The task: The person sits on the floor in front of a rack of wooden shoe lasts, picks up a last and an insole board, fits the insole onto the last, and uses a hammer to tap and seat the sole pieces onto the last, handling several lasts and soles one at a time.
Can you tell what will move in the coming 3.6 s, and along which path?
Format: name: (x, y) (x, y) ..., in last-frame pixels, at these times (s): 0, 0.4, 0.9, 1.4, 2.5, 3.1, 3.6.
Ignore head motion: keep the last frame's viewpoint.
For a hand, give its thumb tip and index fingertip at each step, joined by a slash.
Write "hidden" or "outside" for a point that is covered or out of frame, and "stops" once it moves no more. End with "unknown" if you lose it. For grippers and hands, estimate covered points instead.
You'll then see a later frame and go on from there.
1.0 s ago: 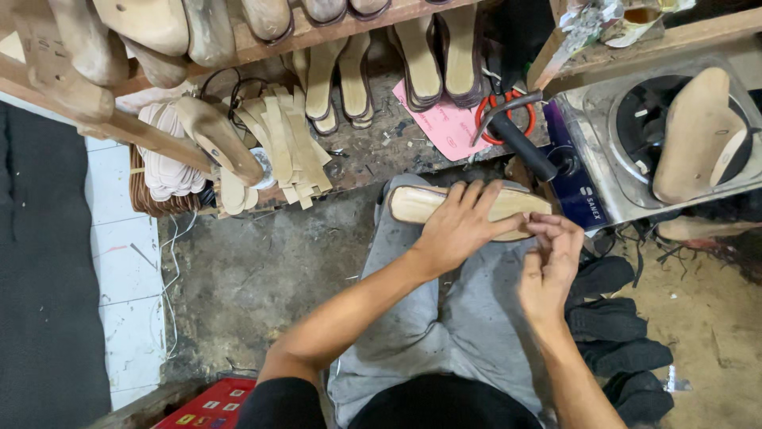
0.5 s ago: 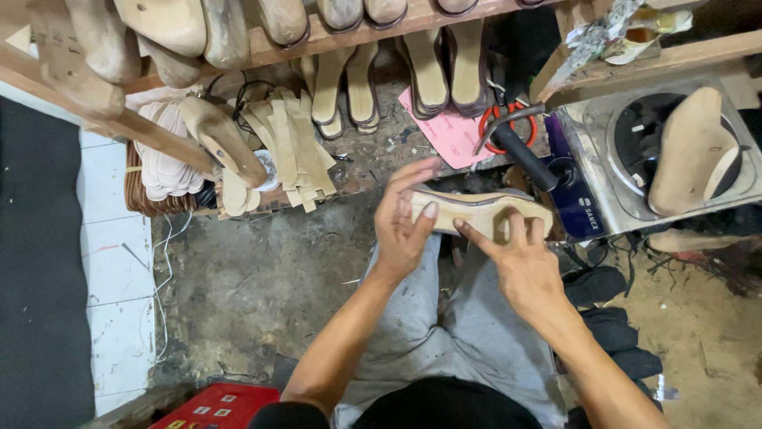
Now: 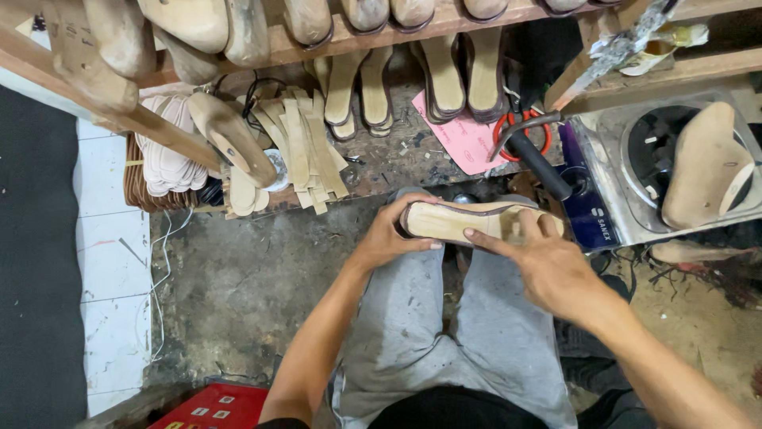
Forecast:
wooden shoe last with insole and brown upper: (482, 223) (488, 230) (486, 230) (474, 228) (496, 227) (497, 228) (490, 226)
right hand: (535, 268)/(469, 233) (440, 150)/(435, 145) (412, 142)/(412, 139) (437, 182)/(429, 174) (442, 211)/(444, 202) (446, 227)/(435, 207) (513, 178)/(546, 116)

